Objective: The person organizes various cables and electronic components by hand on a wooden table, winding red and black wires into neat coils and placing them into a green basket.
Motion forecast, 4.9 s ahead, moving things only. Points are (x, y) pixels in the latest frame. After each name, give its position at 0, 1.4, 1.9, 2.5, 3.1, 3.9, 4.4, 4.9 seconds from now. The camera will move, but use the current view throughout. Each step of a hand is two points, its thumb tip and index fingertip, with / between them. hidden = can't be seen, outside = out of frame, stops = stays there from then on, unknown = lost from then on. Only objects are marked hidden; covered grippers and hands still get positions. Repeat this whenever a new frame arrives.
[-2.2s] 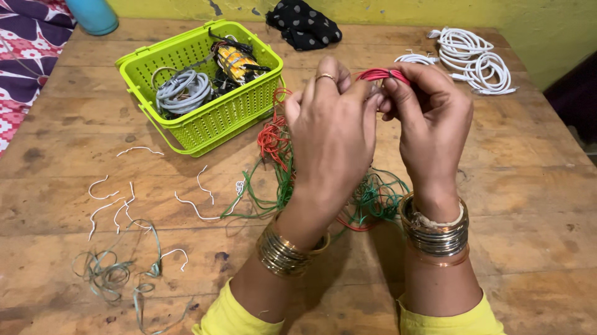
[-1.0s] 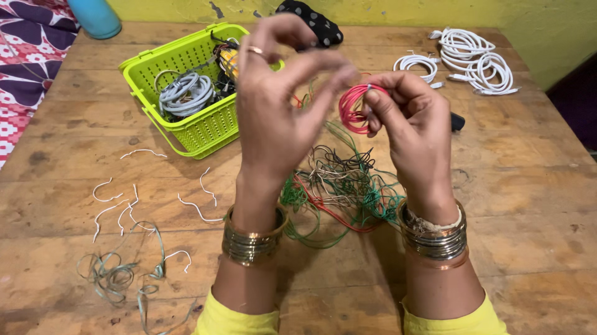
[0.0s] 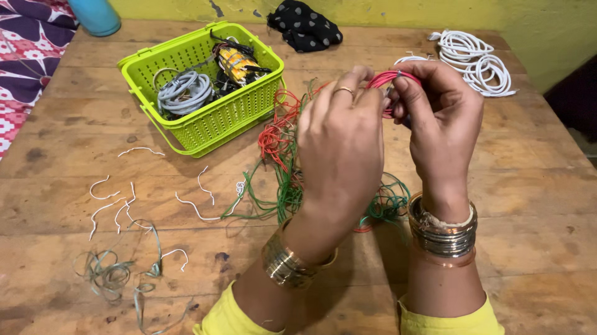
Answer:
red wire coil with grey tie: (392, 87) (380, 99) (373, 96) (391, 89) (388, 96) (378, 119) (365, 126) (372, 110)
left hand: (379, 104)/(376, 89) (372, 119)/(367, 103) (373, 109)/(366, 101) (384, 107)/(381, 99) (368, 92)/(374, 75) (368, 100)/(375, 90) (361, 85)/(347, 96) (374, 76)/(361, 88)
right hand: (399, 76)/(394, 73) (388, 85)/(381, 84) (382, 89)/(377, 88) (400, 84)/(402, 71) (391, 105)/(398, 77) (408, 87)/(410, 88) (394, 100)/(397, 84) (386, 101)/(390, 89)

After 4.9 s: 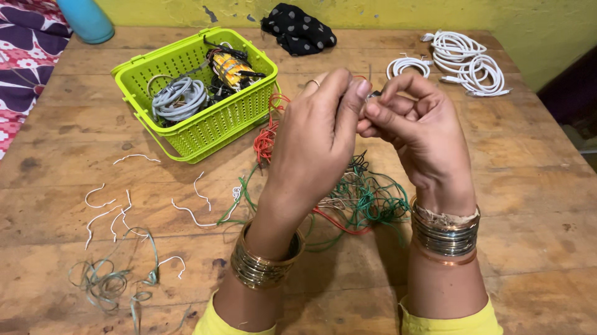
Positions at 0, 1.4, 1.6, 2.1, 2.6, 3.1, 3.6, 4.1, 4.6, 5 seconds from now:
red wire coil with grey tie: (362, 115) (353, 131) (354, 132) (353, 125) (353, 119) (364, 124) (339, 99) (338, 93) (403, 106) (381, 137)
left hand: (362, 83)/(350, 95) (355, 112)/(369, 87) (362, 120)/(372, 101) (364, 120)/(357, 114) (355, 97)/(355, 95) (358, 96)/(362, 92) (335, 89)/(330, 87) (330, 81)/(327, 78) (360, 113)/(360, 104) (368, 142)/(367, 137)
right hand: (376, 106)/(380, 94) (378, 119)/(381, 111) (376, 119)/(381, 112) (379, 109)/(386, 103) (371, 101)/(397, 101) (371, 96)/(389, 104) (370, 96)/(394, 81) (375, 94)/(390, 68) (395, 123)/(401, 100) (385, 141)/(383, 133)

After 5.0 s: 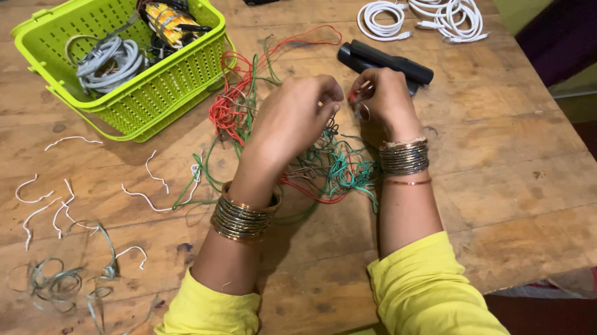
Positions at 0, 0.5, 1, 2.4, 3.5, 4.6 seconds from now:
thin black wire: (328, 132) (325, 127) (323, 123) (119, 25) (289, 83) (332, 43)
left hand: (339, 104)/(338, 98) (335, 148)/(346, 146) (324, 131)/(314, 116) outside (295, 34)/(298, 35) (280, 26)/(273, 9)
right hand: (360, 103)/(358, 94) (382, 81)/(382, 71) (360, 103)/(356, 92) (313, 82)/(304, 89) (357, 60)/(343, 44) (388, 35)/(400, 20)

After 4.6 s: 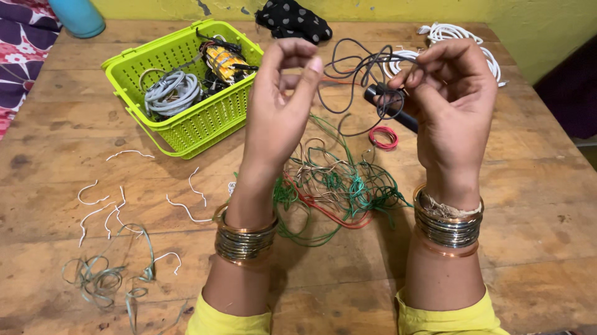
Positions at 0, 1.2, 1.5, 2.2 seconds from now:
thin black wire: (366, 82) (362, 110) (360, 112) (374, 91)
left hand: (322, 68)/(317, 54) (339, 80)/(347, 68) (345, 80)/(351, 67) (294, 79)/(302, 71)
right hand: (413, 77)/(424, 66) (382, 85)/(389, 87) (371, 84)/(379, 88) (493, 46)/(482, 63)

